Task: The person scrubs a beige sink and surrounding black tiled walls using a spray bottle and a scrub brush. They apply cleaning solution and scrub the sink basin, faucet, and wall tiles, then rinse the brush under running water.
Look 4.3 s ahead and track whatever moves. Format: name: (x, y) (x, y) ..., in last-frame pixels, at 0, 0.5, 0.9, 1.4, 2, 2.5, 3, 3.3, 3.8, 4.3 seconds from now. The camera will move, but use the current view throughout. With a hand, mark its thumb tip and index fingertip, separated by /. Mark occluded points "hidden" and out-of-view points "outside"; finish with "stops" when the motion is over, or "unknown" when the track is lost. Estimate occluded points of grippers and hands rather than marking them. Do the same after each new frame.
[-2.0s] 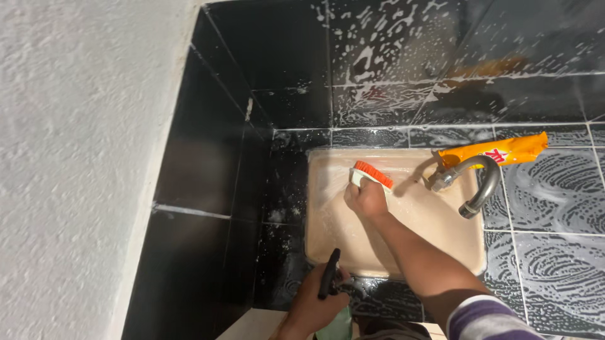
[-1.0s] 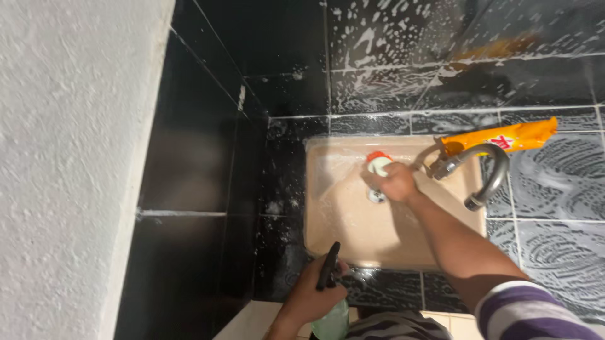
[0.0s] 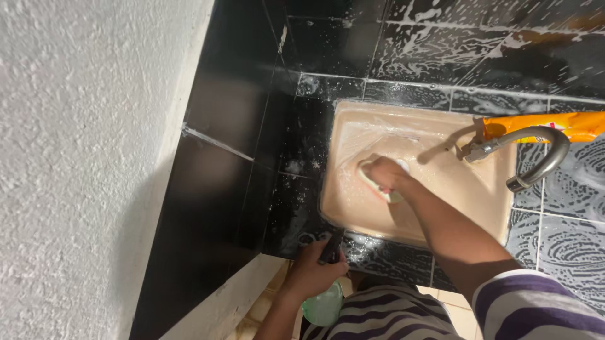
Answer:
white scrub brush with orange bristles: (376, 181) (357, 197) (358, 196) (303, 217) (314, 138) (287, 198) (274, 202) (289, 165) (275, 238) (321, 252)
green spray bottle with black nozzle: (324, 288) (324, 291) (325, 293) (278, 318) (270, 333) outside outside outside outside outside
left hand: (345, 265)/(341, 263) (347, 264)/(340, 264) (341, 265)/(335, 267) (294, 285)/(285, 286) (283, 303)/(275, 297) (281, 308)/(274, 303) (285, 317)/(279, 324) (281, 322)/(274, 328) outside outside
right hand: (361, 168)/(362, 169) (356, 185)/(353, 175) (341, 184)/(341, 178) (298, 251)/(295, 236) (303, 188)/(299, 173) (294, 225)/(295, 216) (281, 227)/(273, 209) (283, 193)/(285, 181) (268, 274)/(274, 257) (294, 277)/(302, 258)

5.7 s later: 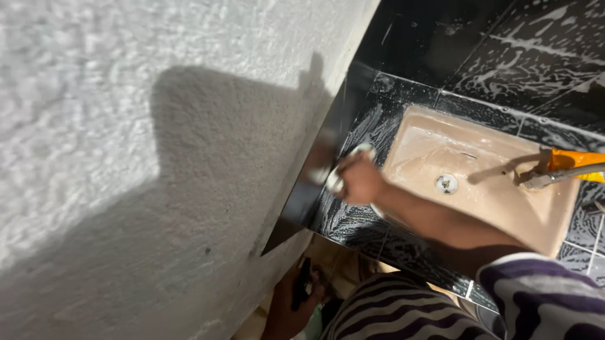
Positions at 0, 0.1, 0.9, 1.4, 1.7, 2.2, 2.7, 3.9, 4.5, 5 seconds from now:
white scrub brush with orange bristles: (350, 168) (351, 171) (349, 173) (337, 210) (340, 168) (350, 144) (354, 137) (404, 106) (401, 103) (405, 93)
green spray bottle with black nozzle: (305, 310) (308, 306) (287, 322) (287, 321) (302, 294) (330, 262) (337, 255) (335, 251) (345, 249) (368, 217)
left hand: (321, 284)/(314, 275) (321, 285)/(315, 275) (308, 306)/(302, 293) (307, 299)/(301, 286) (320, 280)/(313, 269) (348, 250)/(342, 245) (354, 243)/(349, 242) (353, 240)/(346, 237) (364, 237)/(357, 232) (388, 195)/(373, 193)
right hand: (339, 199)/(344, 193) (340, 198)/(348, 191) (333, 199)/(344, 191) (327, 234)/(335, 220) (335, 197)/(342, 187) (353, 150)/(352, 135) (355, 158)/(352, 143) (393, 126)/(399, 115) (380, 120)/(388, 116) (432, 73)/(416, 83)

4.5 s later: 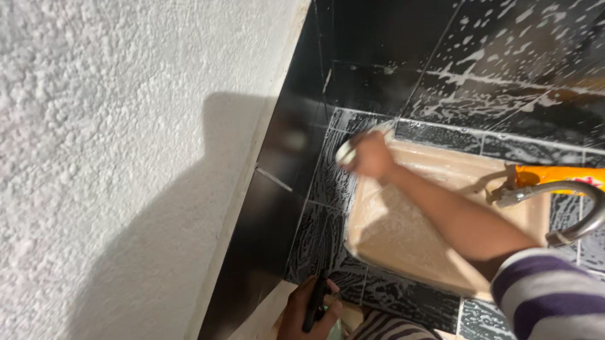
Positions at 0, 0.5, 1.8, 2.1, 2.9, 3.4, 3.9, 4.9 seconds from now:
white scrub brush with orange bristles: (362, 144) (362, 135) (341, 37) (369, 25) (438, 7) (360, 59) outside (349, 181)
green spray bottle with black nozzle: (321, 317) (332, 297) (339, 302) (333, 313) (329, 310) (315, 296) (317, 311) (318, 247)
left hand: (340, 301)/(334, 293) (350, 262)/(336, 258) (361, 257)/(345, 249) (359, 267)/(343, 261) (367, 263)/(349, 258) (340, 260)/(328, 258) (341, 281)/(329, 271) (352, 259)/(304, 227)
right hand: (344, 163)/(352, 157) (385, 113)/(371, 124) (340, 26)/(347, 31) (351, 32)/(354, 41) (411, 25)/(407, 48) (357, 49)/(357, 63) (351, 14)/(355, 48) (340, 181)/(354, 198)

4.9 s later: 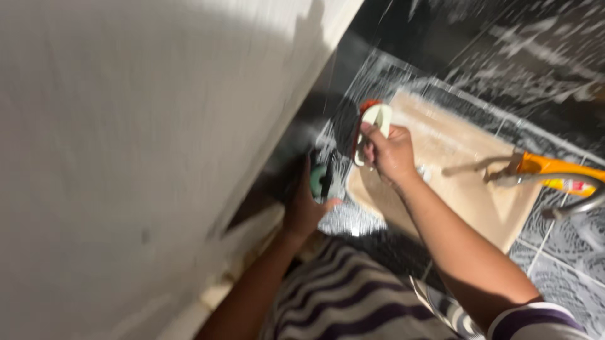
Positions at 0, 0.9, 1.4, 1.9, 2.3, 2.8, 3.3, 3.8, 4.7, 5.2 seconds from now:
white scrub brush with orange bristles: (372, 130) (315, 231) (323, 219) (368, 194) (407, 178) (462, 82) (447, 86) (424, 79) (413, 90) (398, 61)
green spray bottle with black nozzle: (321, 178) (314, 182) (314, 182) (319, 191) (347, 186) (376, 163) (374, 153) (369, 160) (362, 171) (365, 179)
left hand: (340, 204)/(309, 160) (301, 307)/(300, 286) (276, 306)/(279, 295) (333, 204)/(308, 172) (357, 187)/(353, 168) (388, 167)/(378, 160) (389, 163)/(371, 156) (381, 166)/(362, 172) (369, 170)/(360, 166) (374, 172)/(368, 171)
right hand: (364, 127)/(370, 148) (317, 245)/(328, 248) (324, 232)/(332, 235) (368, 202)/(370, 209) (406, 178)/(410, 194) (449, 86)/(438, 100) (435, 85)/(434, 88) (401, 79)/(404, 90) (390, 83)/(398, 98) (400, 56)/(390, 74)

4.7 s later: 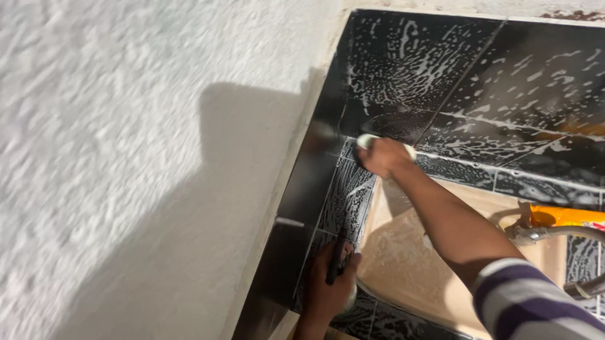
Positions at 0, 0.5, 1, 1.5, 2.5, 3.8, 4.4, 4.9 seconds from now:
white scrub brush with orange bristles: (384, 147) (359, 126) (364, 113) (372, 125) (398, 135) (425, 111) (470, 74) (458, 87)
green spray bottle with black nozzle: (340, 274) (345, 285) (333, 284) (334, 291) (345, 299) (348, 288) (342, 299) (339, 289)
left hand: (357, 255)/(348, 251) (362, 259)/(358, 254) (350, 253)/(346, 252) (351, 262)/(346, 257) (363, 270)/(357, 262) (364, 264)/(356, 246) (362, 277)/(358, 260) (351, 260)/(344, 256)
right hand: (359, 148)/(373, 157) (359, 122)/(356, 139) (355, 122)/(352, 137) (371, 126)/(371, 143) (390, 129)/(389, 143) (419, 112)/(403, 133) (465, 82)/(437, 105) (482, 76)/(434, 110)

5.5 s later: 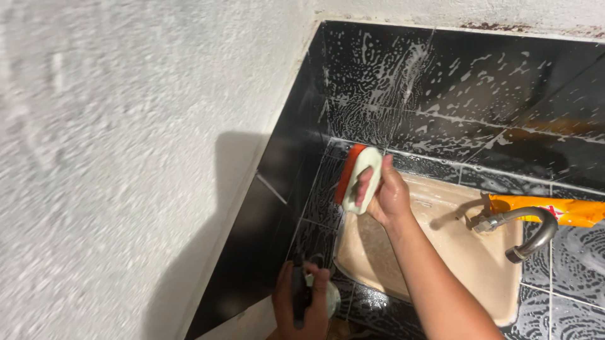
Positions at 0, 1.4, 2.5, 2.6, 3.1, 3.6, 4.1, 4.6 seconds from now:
white scrub brush with orange bristles: (359, 178) (329, 256) (301, 152) (305, 129) (301, 122) (286, 175) (272, 194) (296, 210)
green spray bottle with black nozzle: (314, 295) (282, 338) (268, 328) (267, 330) (276, 336) (274, 331) (274, 327) (285, 317)
left hand: (324, 270)/(313, 269) (296, 314)/(287, 312) (276, 304)/(267, 297) (275, 302)/(264, 293) (282, 317)/(263, 302) (280, 307)/(270, 296) (278, 304)/(271, 299) (283, 292)/(279, 288)
right hand: (391, 157)/(365, 178) (349, 223)/(336, 249) (311, 127)/(302, 136) (316, 103)/(304, 105) (313, 101)/(301, 109) (297, 150)/(293, 143) (286, 175)/(279, 169) (311, 177)/(304, 177)

